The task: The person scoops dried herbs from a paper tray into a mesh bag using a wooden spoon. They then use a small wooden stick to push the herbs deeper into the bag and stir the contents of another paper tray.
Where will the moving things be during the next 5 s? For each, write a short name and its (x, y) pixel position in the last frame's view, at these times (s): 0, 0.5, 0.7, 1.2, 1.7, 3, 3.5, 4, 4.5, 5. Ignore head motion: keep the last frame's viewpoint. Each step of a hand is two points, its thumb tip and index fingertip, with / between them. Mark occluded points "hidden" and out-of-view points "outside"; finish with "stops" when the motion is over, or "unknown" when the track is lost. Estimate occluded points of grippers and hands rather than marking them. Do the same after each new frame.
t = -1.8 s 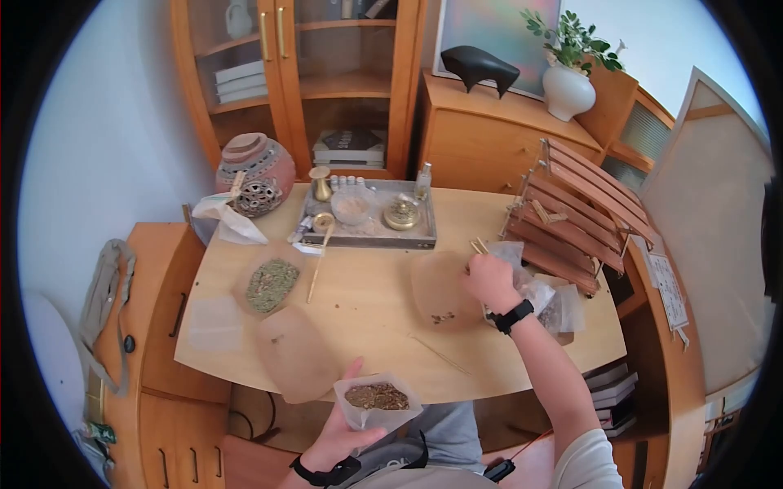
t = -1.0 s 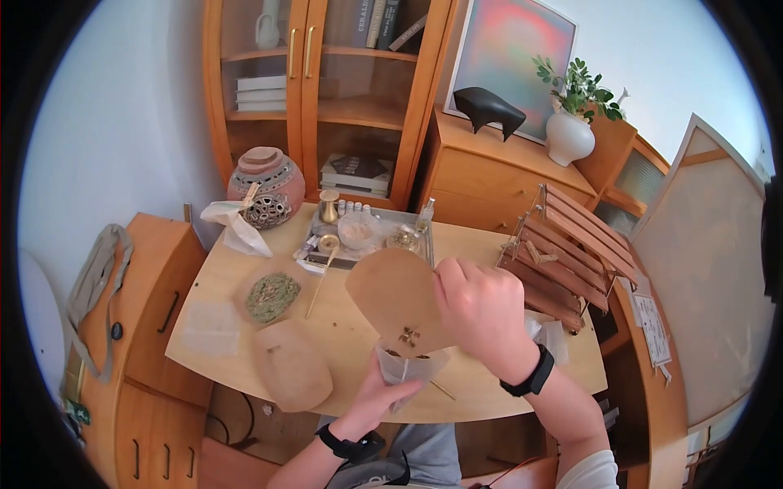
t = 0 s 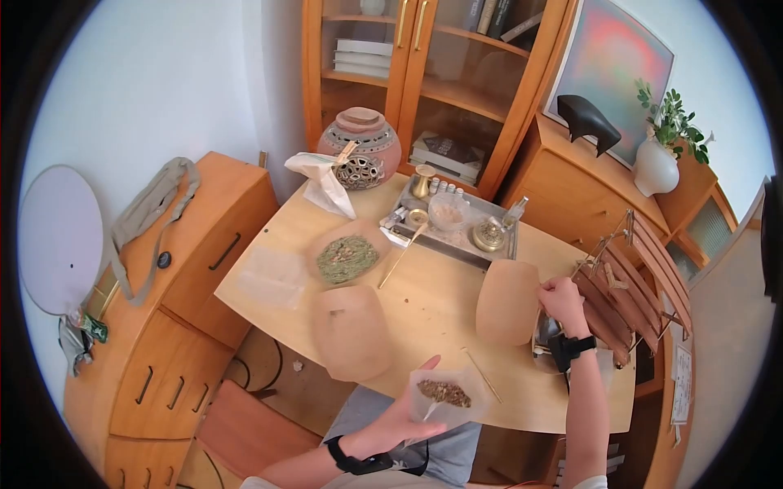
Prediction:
mesh bag of brown herbs: (445, 399) (261, 343) (257, 327) (305, 322) (367, 311) (426, 305) (429, 302) (432, 301) (431, 300) (399, 301)
brown paper tray: (351, 331) (351, 331) (351, 331) (439, 304) (481, 284) (457, 261) (462, 261) stops
left hand: (447, 426)/(434, 362) (279, 374)/(246, 304) (268, 349)/(241, 295) (321, 346)/(288, 283) (380, 340)/(350, 270) (434, 326)/(410, 270) (439, 321)/(416, 265) (441, 320)/(417, 262) (441, 320)/(418, 264) (405, 322)/(385, 267)
right hand: (540, 290)/(539, 296) (439, 352)/(447, 333) (382, 357)/(394, 337) (482, 328)/(479, 304) (533, 284)/(522, 266) (502, 221)/(475, 215) (513, 222)/(484, 216) unknown

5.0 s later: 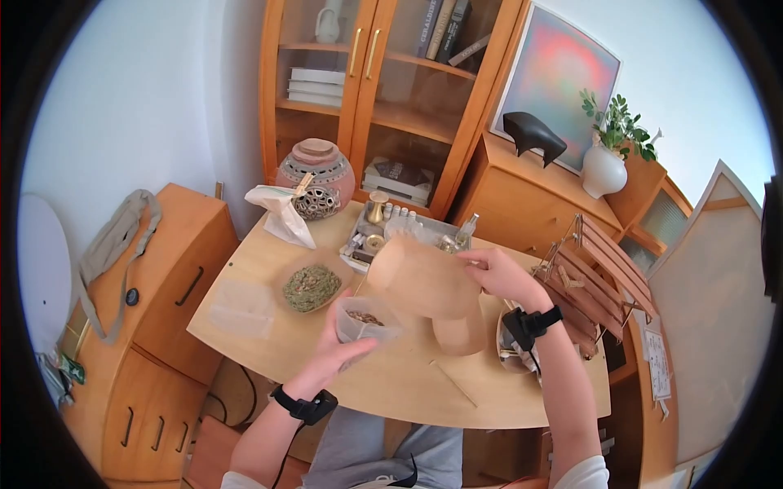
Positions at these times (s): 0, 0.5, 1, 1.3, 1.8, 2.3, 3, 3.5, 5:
mesh bag of brown herbs: (366, 323) (355, 289) (404, 306) (406, 312) (401, 307) stops
brown paper tray: (422, 279) (388, 323) (399, 342) (405, 341) (391, 311) stops
bag of pinkish wood chunks: (536, 349) (536, 349) (536, 349) (536, 349) (536, 349) (534, 342) (469, 306) (467, 315) (467, 315)
left hand: (375, 341)/(350, 292) (365, 304)/(346, 263) (411, 318)/(394, 275) (413, 338)/(399, 285) (347, 297)/(381, 290) (355, 343)/(359, 317) (367, 373)/(373, 354) (375, 363)/(379, 343) (266, 327)/(261, 311)
right hand: (470, 270)/(455, 261) (417, 342)/(415, 329) (409, 353)/(419, 332) (403, 351)/(416, 329) (374, 333)/(383, 297) (532, 354)/(559, 322) (472, 315)/(482, 287) (462, 389)/(466, 380) (485, 397)/(486, 378)

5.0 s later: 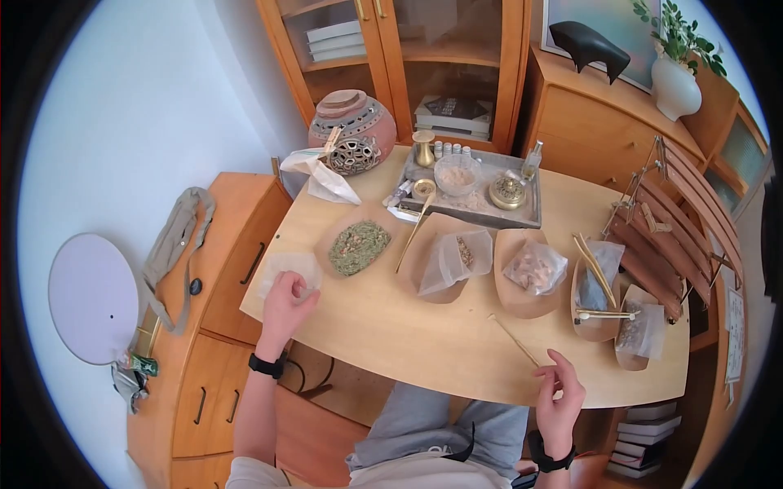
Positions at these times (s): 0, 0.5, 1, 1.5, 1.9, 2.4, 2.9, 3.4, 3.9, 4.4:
empty white mesh bag: (290, 274) (290, 280) (288, 278) (390, 286) (382, 273) (386, 291) (372, 288) (357, 299) (348, 313) (316, 299)
left hand: (310, 297)/(303, 282) (279, 313)/(285, 297) (278, 298)/(275, 299) (371, 316)/(364, 313) (379, 302)/(375, 300) (355, 295)/(354, 295) (345, 292)/(346, 278) (336, 339)/(341, 267) (345, 349)/(349, 286) (317, 330)/(297, 282)
right hand: (548, 373)/(551, 351) (542, 376)/(540, 356) (517, 381)/(513, 360) (389, 326)/(386, 317) (398, 318)/(404, 301) (396, 332)/(386, 309) (385, 327)/(369, 299) (391, 324)/(379, 296) (384, 334)/(335, 301) (371, 289)/(365, 268)

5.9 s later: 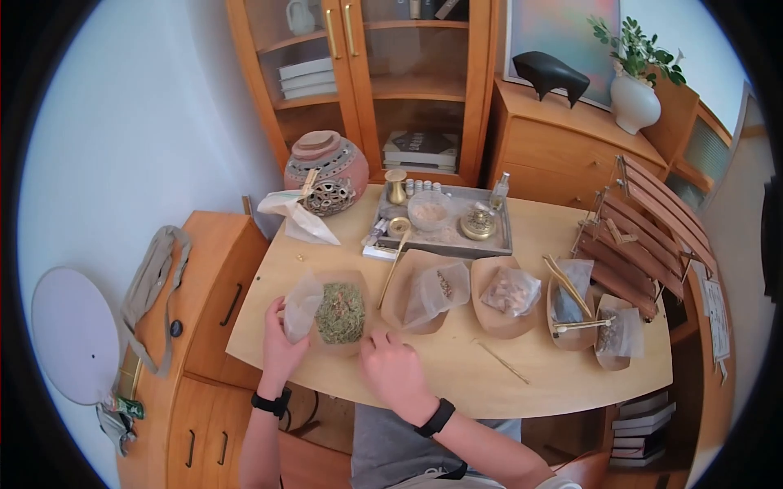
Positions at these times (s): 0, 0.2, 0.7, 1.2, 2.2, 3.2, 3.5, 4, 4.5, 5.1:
empty white mesh bag: (302, 306) (309, 301) (303, 307) (301, 303) (266, 305) (269, 304) (271, 306) stops
left hand: (306, 337)/(281, 298) (309, 331)/(290, 291) (310, 329)/(281, 296) (311, 329)/(280, 297) (284, 328)/(244, 308) (286, 329)/(245, 308) stops
right hand: (371, 355)/(373, 350) (379, 362)/(376, 346) (550, 244)/(547, 242) (547, 252)/(552, 244) (322, 246)/(326, 245) (318, 232)/(319, 226) (357, 231)/(357, 233) (330, 237)/(336, 234) (346, 212)/(353, 207) (404, 216)/(412, 207)

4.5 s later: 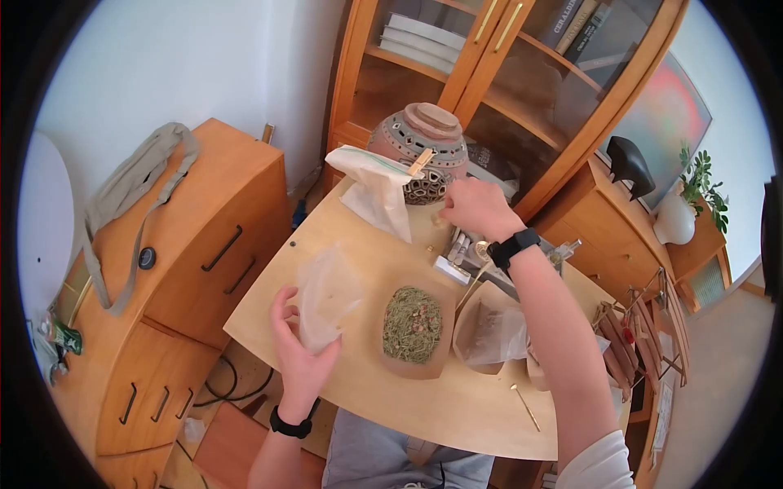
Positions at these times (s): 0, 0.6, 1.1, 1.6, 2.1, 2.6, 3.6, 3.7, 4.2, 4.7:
right hand: (446, 216)/(451, 213) (492, 244)/(500, 237) (486, 248)/(496, 239) (485, 257)/(497, 239) (477, 257)/(492, 238) (482, 258)/(494, 239) (478, 208)/(473, 198) (462, 225)/(453, 204) (499, 342)/(508, 293) (615, 350)/(579, 331)

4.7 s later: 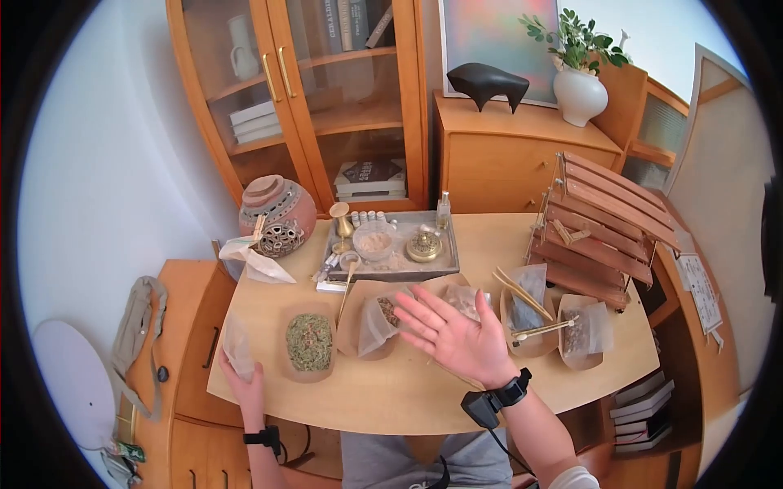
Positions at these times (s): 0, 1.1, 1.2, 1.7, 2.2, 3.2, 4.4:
empty white mesh bag: (239, 346) (270, 351) (270, 351) (270, 351) (270, 351) (269, 343) (271, 329)
thin brass spoon: (465, 377) (465, 377) (465, 377) (465, 377) (465, 377) (456, 375) (311, 299)
left hand: (255, 366)/(221, 344) (237, 377)/(230, 340) (244, 369)/(264, 333) (250, 340)/(281, 310) (318, 344)/(286, 293) (287, 379)/(247, 343) (287, 327)/(252, 304)
right hand: (480, 285)/(413, 288) (393, 357)/(401, 305) (305, 379)/(302, 325) (304, 350)/(299, 313) (285, 346)/(294, 290) (480, 389)/(485, 388) (334, 295)/(324, 300)

